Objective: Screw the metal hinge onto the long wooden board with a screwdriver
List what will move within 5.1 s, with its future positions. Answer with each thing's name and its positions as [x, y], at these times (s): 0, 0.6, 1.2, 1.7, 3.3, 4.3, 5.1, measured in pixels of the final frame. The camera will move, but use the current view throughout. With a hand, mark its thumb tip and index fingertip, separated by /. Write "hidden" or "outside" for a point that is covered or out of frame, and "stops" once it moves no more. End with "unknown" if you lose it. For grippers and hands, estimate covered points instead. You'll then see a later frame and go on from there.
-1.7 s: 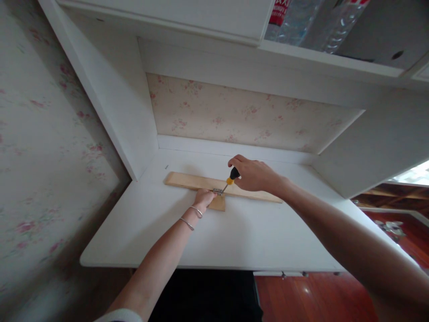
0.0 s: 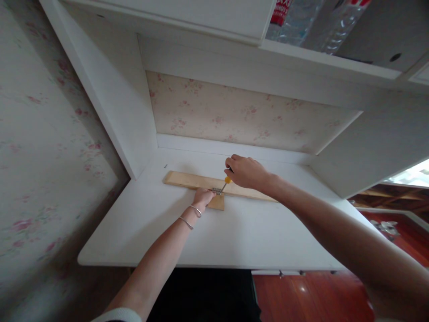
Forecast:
yellow and black screwdriver: [228, 180] [228, 178] [230, 176] [230, 177] [228, 174] [242, 175] [265, 214]
right hand: [229, 173]/[228, 168] [228, 172]/[229, 165] [232, 174]/[229, 165] [232, 171]/[231, 167] [231, 170]/[225, 165] [255, 175]/[249, 168] [280, 221]/[277, 214]

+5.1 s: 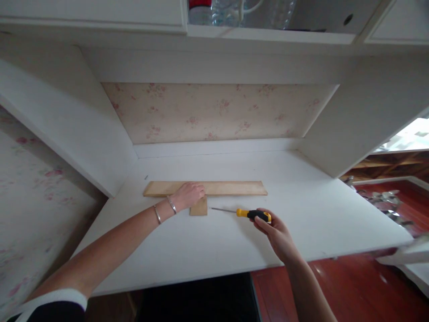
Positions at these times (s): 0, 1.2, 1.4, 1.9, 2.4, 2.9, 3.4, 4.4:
yellow and black screwdriver: [244, 213] [235, 217] [235, 217] [234, 218] [235, 217] [234, 215] [242, 213] [199, 165]
left hand: [203, 197]/[200, 198] [205, 192]/[202, 195] [205, 189]/[203, 191] [148, 180]/[149, 179] [139, 182]/[140, 181] [143, 178]/[146, 177] [142, 178]/[145, 177] [184, 191]/[182, 179]
right hand: [258, 219]/[257, 210] [248, 222]/[247, 216] [248, 223]/[248, 215] [245, 223]/[246, 216] [246, 221]/[249, 215] [247, 217]/[248, 212] [260, 209]/[258, 208] [202, 147]/[203, 156]

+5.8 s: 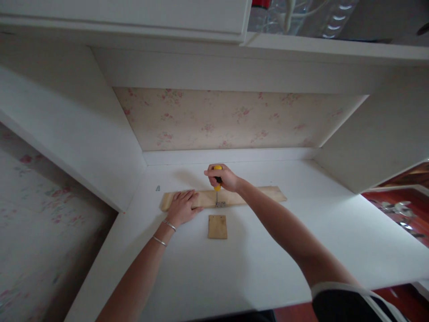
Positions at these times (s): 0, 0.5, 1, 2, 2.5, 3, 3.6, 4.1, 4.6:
right hand: [205, 172]/[212, 177] [210, 172]/[218, 168] [207, 181]/[212, 172] [219, 184]/[214, 178] [213, 183]/[207, 174] [211, 177]/[220, 175] [216, 184]/[212, 178] [210, 178]/[220, 176] [216, 182]/[222, 178]

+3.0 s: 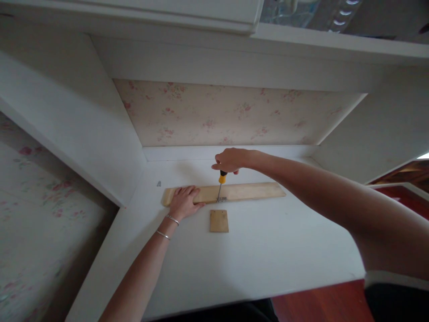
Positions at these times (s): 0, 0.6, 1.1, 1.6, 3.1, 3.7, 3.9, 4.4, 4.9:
right hand: [215, 171]/[223, 170] [221, 178]/[216, 173] [214, 173]/[224, 171] [220, 177]/[226, 173] [217, 178]/[221, 171] [214, 176]/[219, 168] [219, 179]/[215, 171] [218, 181]/[216, 169] [218, 175]/[223, 172]

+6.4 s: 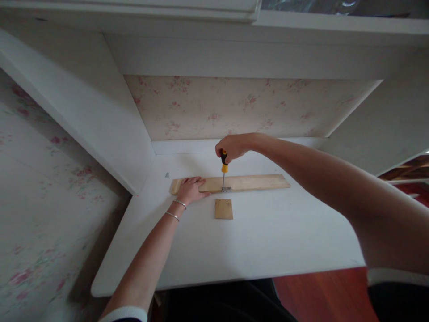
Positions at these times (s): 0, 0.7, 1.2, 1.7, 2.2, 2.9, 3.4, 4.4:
yellow and black screwdriver: [225, 166] [256, 169] [277, 206] [270, 211] [269, 210] [269, 210] [268, 210] [273, 191]
small metal screw: [223, 188] hidden hidden hidden hidden hidden [167, 172] [168, 175]
left hand: [210, 194]/[206, 182] [224, 189]/[227, 192] [226, 188]/[225, 190] [229, 188]/[222, 190] [228, 188]/[230, 190] [229, 172]/[221, 180] [167, 172]/[165, 173] [166, 176]/[168, 174]
right hand: [228, 163]/[221, 159] [265, 167]/[264, 163] [292, 208]/[291, 204] [284, 213]/[282, 209] [283, 213]/[281, 210] [283, 212]/[281, 209] [282, 215]/[281, 208] [290, 182]/[287, 179]

